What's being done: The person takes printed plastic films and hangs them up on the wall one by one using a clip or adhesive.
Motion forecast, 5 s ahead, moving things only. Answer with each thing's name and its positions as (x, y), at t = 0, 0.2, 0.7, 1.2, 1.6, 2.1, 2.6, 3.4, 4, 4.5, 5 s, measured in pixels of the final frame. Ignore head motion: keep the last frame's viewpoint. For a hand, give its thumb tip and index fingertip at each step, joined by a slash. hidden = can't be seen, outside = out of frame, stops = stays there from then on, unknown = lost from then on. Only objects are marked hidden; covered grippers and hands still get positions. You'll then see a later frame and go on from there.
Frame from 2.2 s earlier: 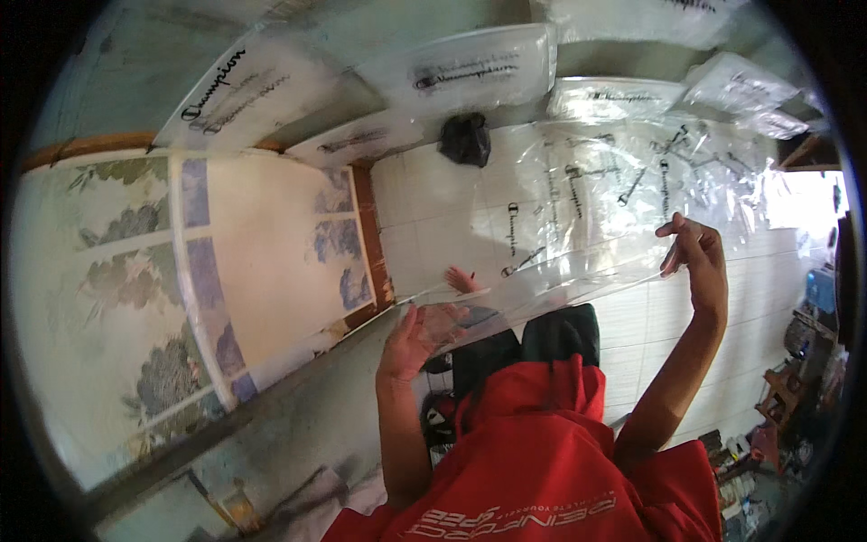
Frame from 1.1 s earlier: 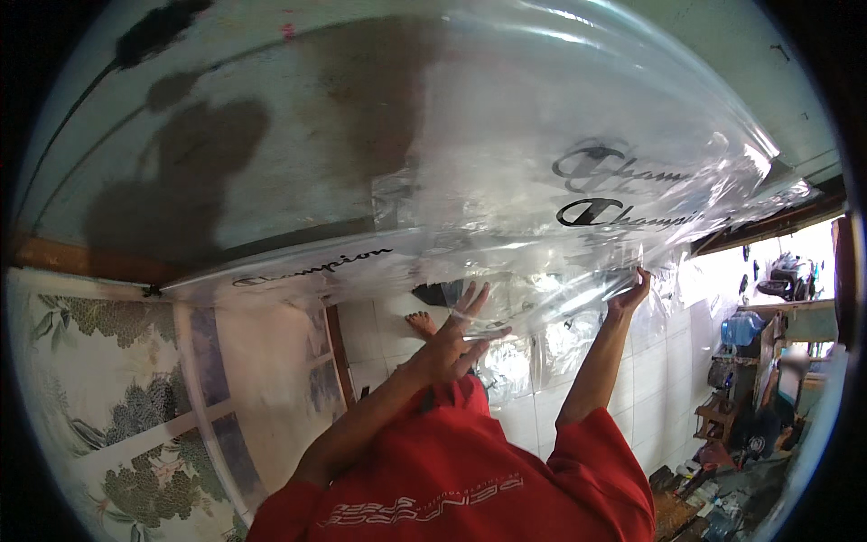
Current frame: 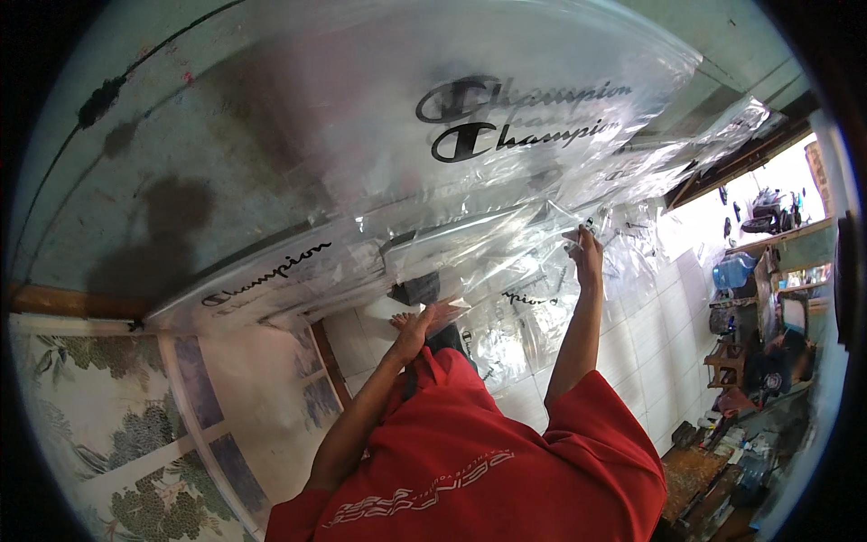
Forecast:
clear plastic film with Champion logo: (515, 287) (520, 280) (518, 294) (507, 300) (514, 288) (505, 276) (508, 276) (503, 276) (495, 275) (484, 271) (473, 261)
left hand: (431, 307)/(452, 308) (452, 317)/(469, 309) (439, 325)/(458, 315) (411, 295)/(421, 293) (405, 269)/(418, 270) (409, 255)/(416, 257) (412, 280)/(421, 285) (410, 284)/(411, 269) (402, 298)/(406, 292) (396, 298)/(400, 294) (400, 294)/(397, 281)
right hand: (584, 228)/(575, 228) (591, 215)/(583, 214) (584, 238)/(578, 239) (595, 240)/(589, 233) (587, 229)/(582, 221) (584, 223)/(578, 218) (577, 228)/(573, 226) (564, 205)/(558, 206) (556, 234)/(555, 244) (544, 226)/(558, 232) (548, 195)/(547, 192)

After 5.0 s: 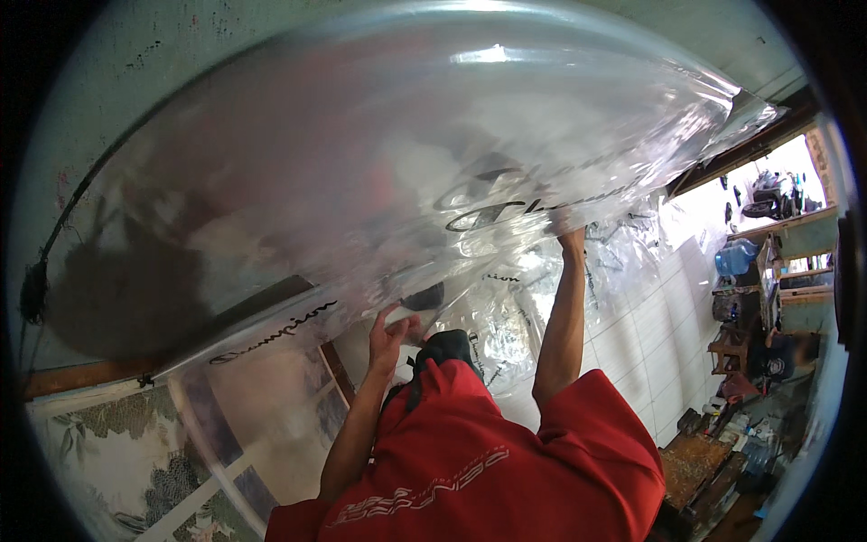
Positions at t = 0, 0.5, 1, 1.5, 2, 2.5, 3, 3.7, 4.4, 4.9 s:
clear plastic film with Champion logo: (481, 282) (480, 283) (476, 294) (486, 298) (476, 294) (467, 284) (474, 276) (478, 261) stops
left hand: (408, 322)/(405, 307) (408, 309)/(412, 312) (403, 300)/(407, 301) (406, 280)/(409, 279) (403, 279)/(386, 278) (417, 297)/(390, 293) (443, 291)/(433, 283) (445, 382)/(441, 373) (473, 444)/(464, 449) (662, 358)/(659, 359)
right hand: (556, 207)/(554, 203) (543, 211)/(557, 210) (523, 224)/(525, 220) (534, 206)/(536, 200) (528, 211)/(533, 205) (504, 240)/(506, 227) (501, 238)/(501, 224) (530, 403)/(532, 410) (589, 452)/(584, 454) (649, 465)/(642, 468)

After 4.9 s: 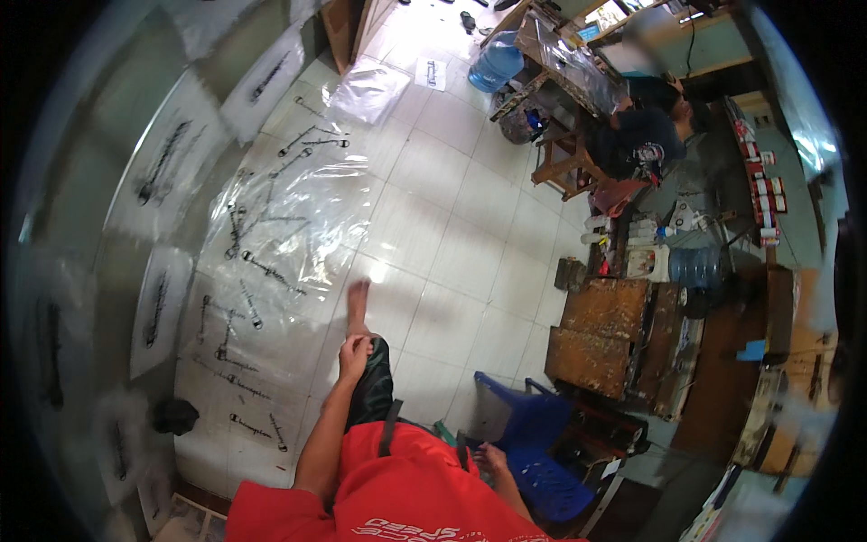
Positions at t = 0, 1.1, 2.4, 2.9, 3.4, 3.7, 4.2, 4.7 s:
clear plastic film with Champion logo: (576, 68) (576, 68) (552, 63) (525, 157) (355, 425) (301, 523) outside hidden
left hand: (366, 338)/(367, 340) (543, 89)/(543, 92) (554, 113)/(544, 114) (510, 300)/(495, 293) outside/(389, 528) outside outside unknown
right hand: (482, 443)/(476, 447) (605, 216)/(596, 217) (519, 13)/(515, 12) (480, 63)/(474, 78) (247, 367)/(254, 382) (220, 504)/(230, 512) outside unknown

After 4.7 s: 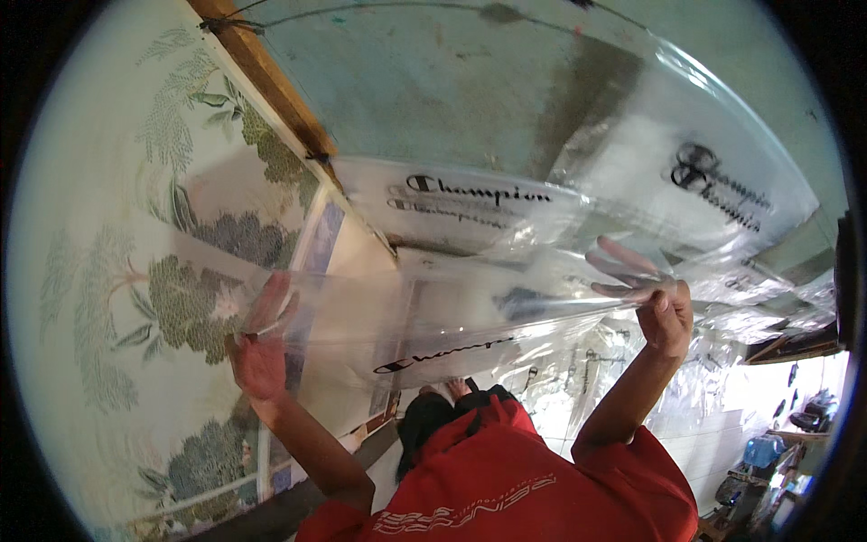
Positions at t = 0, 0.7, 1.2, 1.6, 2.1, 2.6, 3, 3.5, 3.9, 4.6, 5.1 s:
clear plastic film with Champion logo: (454, 346) (413, 175) (435, 169) (429, 229) (427, 227) (436, 225) (448, 196) (465, 190) stops
left hand: (230, 344)/(255, 306) (255, 145)/(293, 125) (272, 118)/(307, 117) (331, 136)/(340, 156) (326, 147)/(318, 141) (352, 156)/(344, 153) (358, 160)/(350, 148) (358, 170)/(357, 153) (376, 207)/(379, 213) (445, 431)/(437, 425) (572, 458)/(567, 458)
right hand: (665, 300)/(616, 290) (637, 152)/(606, 149) (624, 124)/(597, 121) (578, 173)/(571, 185) (578, 171)/(596, 180) (569, 177)/(576, 183) (545, 191)/(550, 185) (546, 223)/(557, 209) (541, 291)/(537, 305) (520, 531)/(514, 531) outside

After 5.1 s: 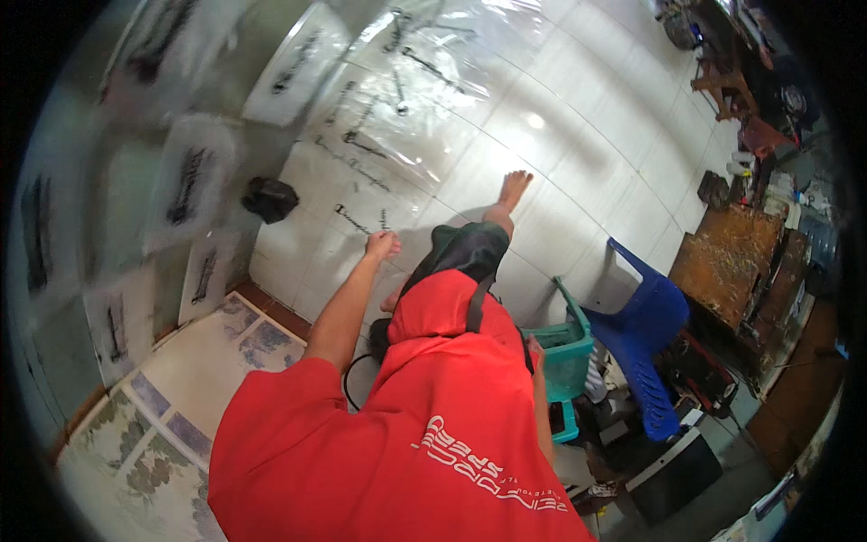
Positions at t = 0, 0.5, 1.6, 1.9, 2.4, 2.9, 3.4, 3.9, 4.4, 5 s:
left hand: (395, 231)/(398, 234) (607, 118)/(599, 124) outside unknown
right hand: (534, 335)/(525, 339) (661, 255)/(652, 256) (738, 30)/(733, 29) unknown

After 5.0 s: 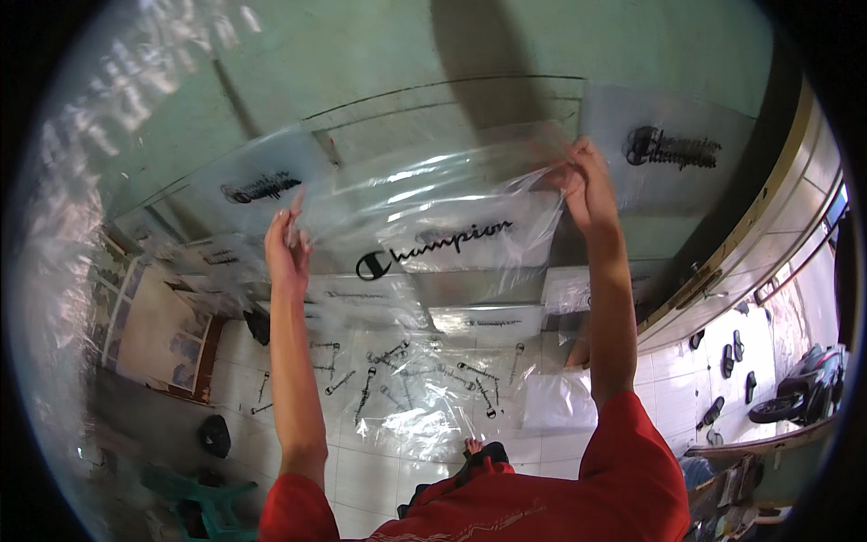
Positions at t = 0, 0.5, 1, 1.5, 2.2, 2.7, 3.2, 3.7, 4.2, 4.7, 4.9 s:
clear plastic film with Champion logo: (436, 247) (456, 216) (462, 217) (464, 234) (451, 219) (444, 221) (430, 238) (450, 243) (460, 255) (474, 245) (474, 245)
left hand: (281, 214)/(291, 221) (310, 164)/(324, 168) (316, 169)/(328, 173) (327, 181)/(337, 180) (327, 147)/(337, 153) (329, 148)/(337, 157) (335, 159)/(342, 166) (348, 197)/(354, 203) (374, 215)/(359, 215) (428, 320)/(406, 307) (446, 474)/(435, 460)
right hand: (573, 151)/(574, 154) (592, 130)/(593, 135) (593, 140)/(595, 141) (580, 152)/(584, 155) (580, 165)/(583, 166) (572, 177)/(573, 176) (569, 192)/(553, 184) (550, 172)/(551, 174) (541, 189)/(548, 187) (523, 350)/(532, 341) (519, 493)/(525, 491)

